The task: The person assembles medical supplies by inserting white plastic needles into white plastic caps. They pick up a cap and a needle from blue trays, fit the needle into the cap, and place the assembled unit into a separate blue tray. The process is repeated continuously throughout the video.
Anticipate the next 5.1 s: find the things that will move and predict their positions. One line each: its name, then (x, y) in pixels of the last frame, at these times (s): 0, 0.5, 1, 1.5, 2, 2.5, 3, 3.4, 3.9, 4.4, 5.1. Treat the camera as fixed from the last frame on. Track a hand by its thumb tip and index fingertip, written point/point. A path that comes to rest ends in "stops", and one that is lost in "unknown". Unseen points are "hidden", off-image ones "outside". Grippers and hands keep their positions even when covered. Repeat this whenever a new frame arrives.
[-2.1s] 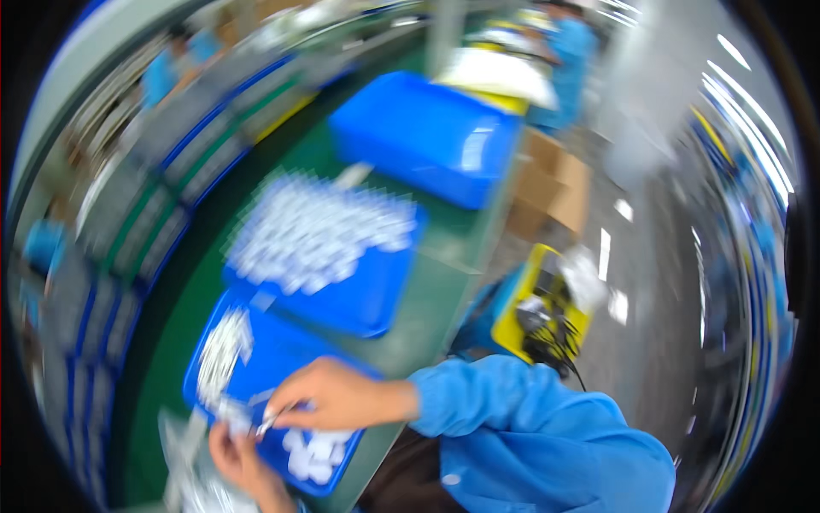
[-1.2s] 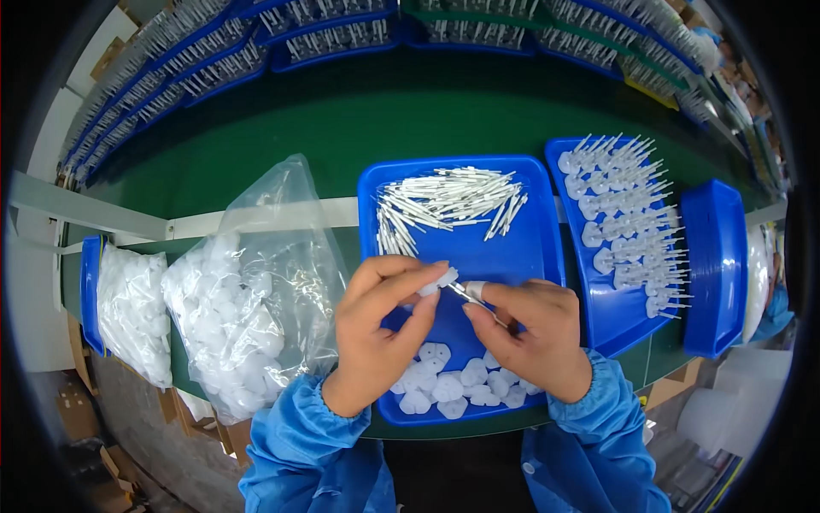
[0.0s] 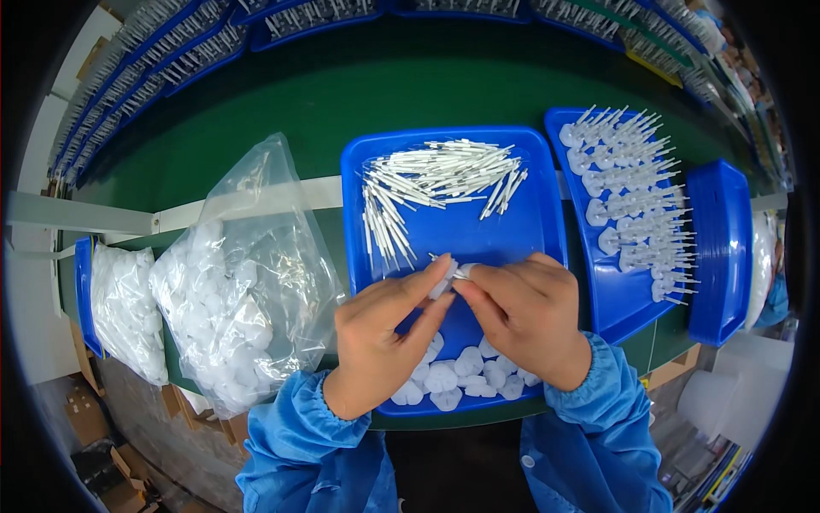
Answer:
white plastic cap: (443, 280) (457, 301) (471, 308) (393, 270) (432, 275) (423, 271) (433, 269) (442, 280) (445, 286) (452, 291) (460, 293)
white plastic needle: (461, 274) (447, 287) (433, 300) (417, 313) (455, 316) (444, 312) (452, 304) (461, 313) (465, 308) (454, 313) (439, 321)
white plastic needle: (434, 256) (434, 256) (434, 256) (443, 260) (477, 286) (470, 286) (469, 283) (460, 278) hidden hidden hidden
left hand: (446, 305)/(446, 258) (460, 316)/(464, 272) (461, 322)/(478, 279) (399, 281)/(398, 236) (425, 294)/(436, 243) (419, 285)/(429, 240) (422, 286)/(438, 249) (429, 296)/(447, 260) (435, 304)/(449, 265) (447, 314)/(450, 262) (457, 327)/(468, 286)
right hand: (463, 288)/(469, 275) (471, 311)/(472, 270) (478, 317)/(484, 286) (471, 277)/(458, 254) (472, 297)/(476, 277) (471, 299)/(472, 277) (464, 294)/(470, 280) (454, 302)/(459, 293) (457, 292)/(464, 287) (472, 300)/(475, 263) (501, 319)/(507, 296)

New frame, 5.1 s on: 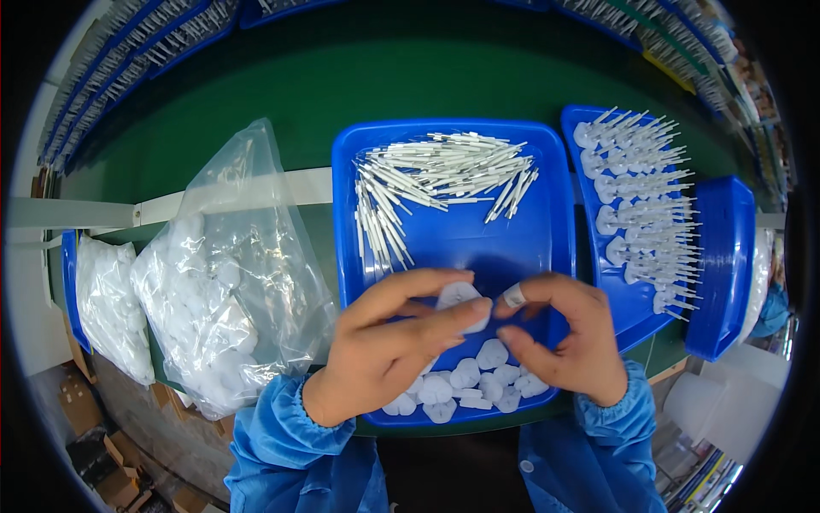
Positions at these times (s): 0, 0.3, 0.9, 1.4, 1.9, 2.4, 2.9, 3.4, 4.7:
white plastic cap: (461, 305) (447, 313) (428, 288) (432, 283) (445, 287) (449, 286) (450, 305) (464, 311) (477, 307)
white plastic needle: (437, 335) (429, 339) (440, 336) (444, 326) (456, 329) (467, 326) hidden hidden hidden
white plastic needle: hidden (445, 344) (468, 322) (460, 319) (464, 318) (466, 316) hidden hidden hidden
white plastic needle: hidden hidden (489, 300) (480, 300) (458, 286) hidden hidden hidden hidden
left hand: (456, 340)/(471, 300) (429, 313)/(441, 275) (422, 315)/(436, 247) (413, 303)/(435, 258) (419, 307)/(446, 264) (435, 313)/(448, 264) (448, 320)/(464, 271) (441, 322)/(474, 281) (446, 322)/(487, 257)
right hand: (503, 332)/(512, 310) (524, 214)/(520, 203) (472, 304)/(474, 287) (464, 306)/(470, 289) (463, 297)/(470, 283) (463, 299)/(471, 285) (467, 319)/(472, 270) (465, 319)/(471, 278) (508, 308)/(503, 292)

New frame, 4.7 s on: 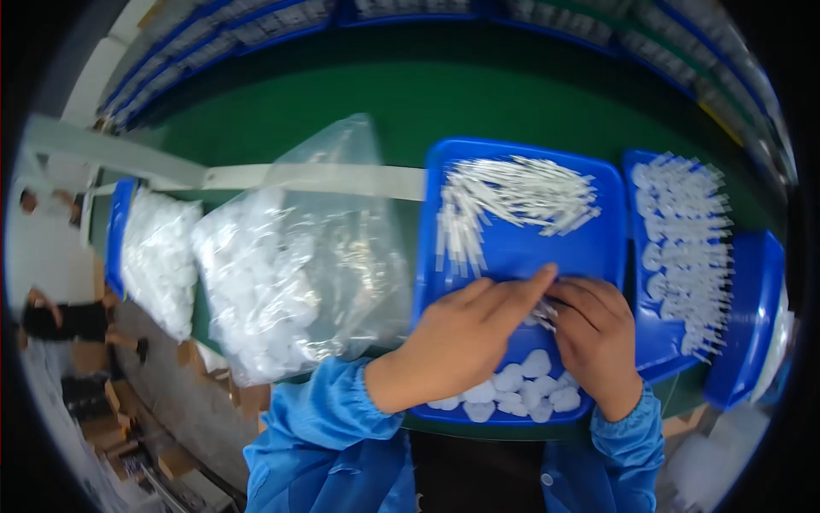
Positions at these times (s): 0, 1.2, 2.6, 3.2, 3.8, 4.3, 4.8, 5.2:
white plastic cap: (536, 312) (575, 330) hidden (652, 312) stops
white plastic cap: hidden hidden (530, 324) (517, 294) (516, 290) (515, 287) (519, 297) (520, 302)
white plastic needle: hidden hidden (617, 277) (557, 321) (544, 309) (537, 311) (540, 309) (537, 304)
left hand: (500, 328)/(548, 271) (495, 324)/(512, 309) (502, 327)/(539, 312) (502, 311)/(527, 270) (497, 305)/(526, 270) (502, 301)/(522, 260) (503, 309)/(530, 277) (505, 315)/(531, 282)
right hand: (555, 324)/(554, 307) (574, 348)/(583, 344) (599, 263)/(603, 254) (542, 324)/(556, 308) (540, 324)/(553, 308) (533, 327)/(546, 312) (532, 320)/(545, 310) (537, 313)/(552, 308)

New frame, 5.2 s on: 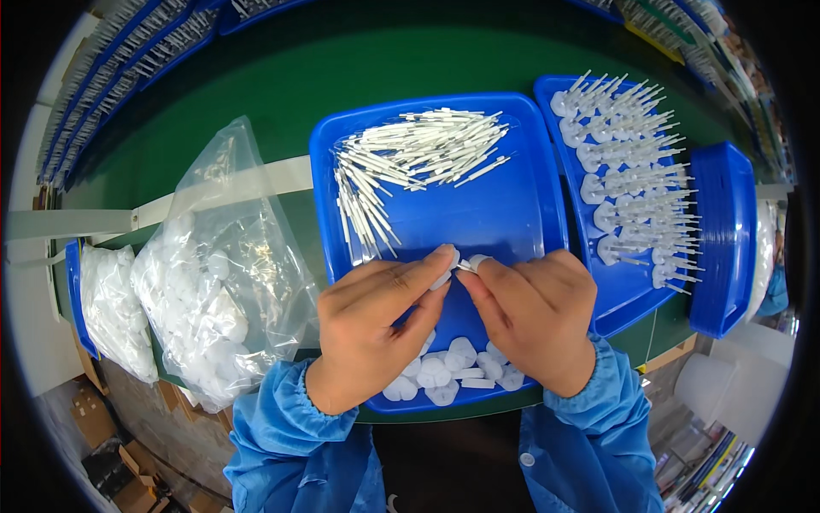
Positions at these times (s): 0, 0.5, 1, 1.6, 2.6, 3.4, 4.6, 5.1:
white plastic cap: (445, 269) (447, 279) (455, 291) (472, 307) (424, 270) (421, 280) (438, 273) (442, 274)
white plastic needle: (466, 267) (465, 273) hidden hidden (455, 324) (450, 335) (457, 308) (461, 301)
white plastic needle: (482, 171) (482, 171) (482, 171) (482, 171) (462, 287) (442, 292) (454, 268) hidden
left hand: (434, 286)/(450, 245) (437, 298)/(450, 256) (455, 309)/(464, 259) (457, 320)/(479, 283) (419, 289)/(428, 239) (431, 290)/(435, 260) (422, 290)/(441, 252) (440, 299)/(445, 249)
right hand: (469, 277)/(484, 268) (466, 282)/(478, 274) (474, 299)/(480, 254) (483, 315)/(492, 282) (468, 294)/(471, 273) (469, 300)/(464, 287) (454, 285)/(466, 272) (456, 287)/(462, 275)

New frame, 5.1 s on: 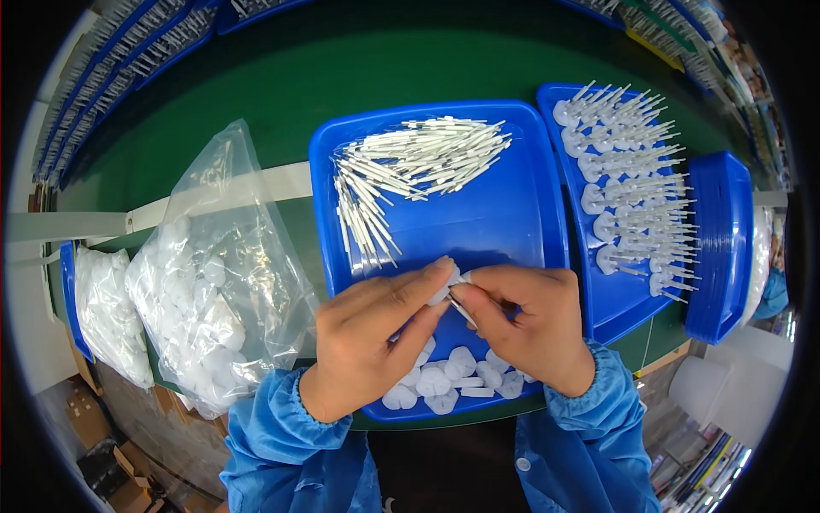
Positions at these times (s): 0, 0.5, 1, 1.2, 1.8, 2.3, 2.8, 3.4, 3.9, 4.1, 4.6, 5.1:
white plastic cap: (443, 285) (457, 303) (433, 289) (421, 300) (416, 281) (417, 267) (422, 267) (432, 273) (438, 279) (440, 281) (441, 288) (451, 299)
white plastic needle: (463, 312) (440, 324) (418, 335) (409, 340) (431, 328) (433, 320) (451, 317) (456, 317) (460, 325) (465, 326) hidden hidden
white plastic needle: hidden hidden hidden (432, 338) (453, 324) (451, 317) (456, 308) (462, 316) (465, 314) (469, 315) hidden hidden
white plastic needle: hidden hidden hidden hidden (460, 291) (468, 282) (477, 290) (458, 276) (459, 274) hidden hidden hidden
left hand: (440, 310)/(447, 261) (453, 328)/(464, 276) (427, 316)/(451, 283) (417, 300)/(430, 259) (413, 304)/(439, 235) (407, 297)/(423, 241) (411, 293)/(424, 242) (421, 296)/(440, 253) (420, 298)/(441, 257) (421, 303)/(442, 261) (446, 319)/(445, 260) (448, 321)/(462, 270)
right hand: (456, 297)/(463, 285) (474, 309)/(478, 273) (496, 276)/(499, 256) (487, 188)/(483, 184) (471, 307)/(474, 282) (469, 298)/(474, 276) (462, 294)/(469, 270) (454, 293)/(453, 290) (457, 288)/(466, 280) (455, 290)/(463, 280) (476, 299)/(477, 258) (470, 311)/(471, 272)

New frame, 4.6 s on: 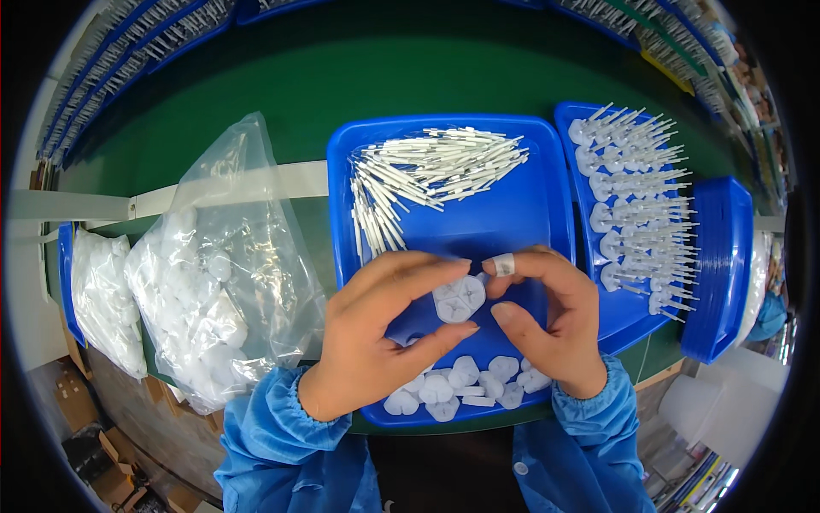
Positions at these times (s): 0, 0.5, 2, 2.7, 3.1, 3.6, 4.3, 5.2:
white plastic cap: (457, 298) (466, 309) (606, 323) hidden hidden hidden (618, 281) (618, 281)
white plastic cap: hidden hidden hidden hidden hidden (447, 261) (428, 244) (448, 265)
white plastic needle: hidden hidden hidden hidden hidden (515, 253) (476, 267) (497, 280)
left hand: (454, 327)/(459, 269) (456, 329)/(476, 280) (419, 324)/(437, 298) (507, 372)/(527, 337) (517, 354)/(529, 342) (434, 269)/(455, 232) (421, 265)/(426, 211) (432, 287)/(450, 246)
right hand: (485, 308)/(489, 269) (479, 321)/(482, 282) (589, 339)/(603, 331) (595, 333)/(607, 320) (479, 207)/(478, 201) (523, 274)/(526, 251) (481, 284)/(486, 260) (473, 277)/(484, 264)

